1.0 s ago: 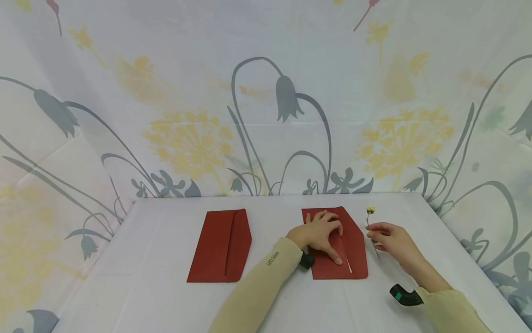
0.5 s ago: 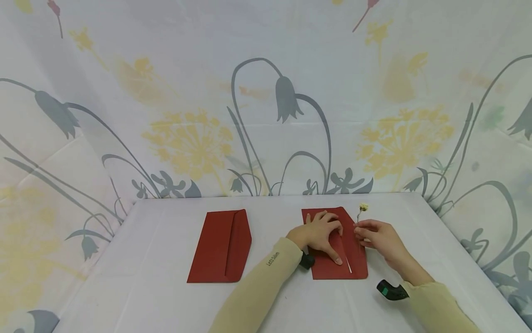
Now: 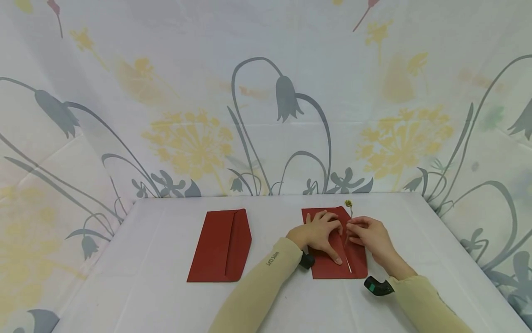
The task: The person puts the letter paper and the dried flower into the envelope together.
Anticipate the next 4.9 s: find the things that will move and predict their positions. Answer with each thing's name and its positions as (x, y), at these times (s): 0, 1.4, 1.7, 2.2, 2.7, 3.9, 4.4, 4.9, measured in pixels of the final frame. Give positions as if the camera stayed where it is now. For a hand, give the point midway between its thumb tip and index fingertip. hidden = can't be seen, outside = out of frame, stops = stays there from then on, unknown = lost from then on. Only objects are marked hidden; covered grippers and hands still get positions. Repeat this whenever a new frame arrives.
yellow dried flower: (351, 218) (354, 220) (357, 219) (350, 221) (347, 228) stops
right hand: (350, 222) (351, 222) (353, 221) (347, 224) (341, 236) (347, 223) stops

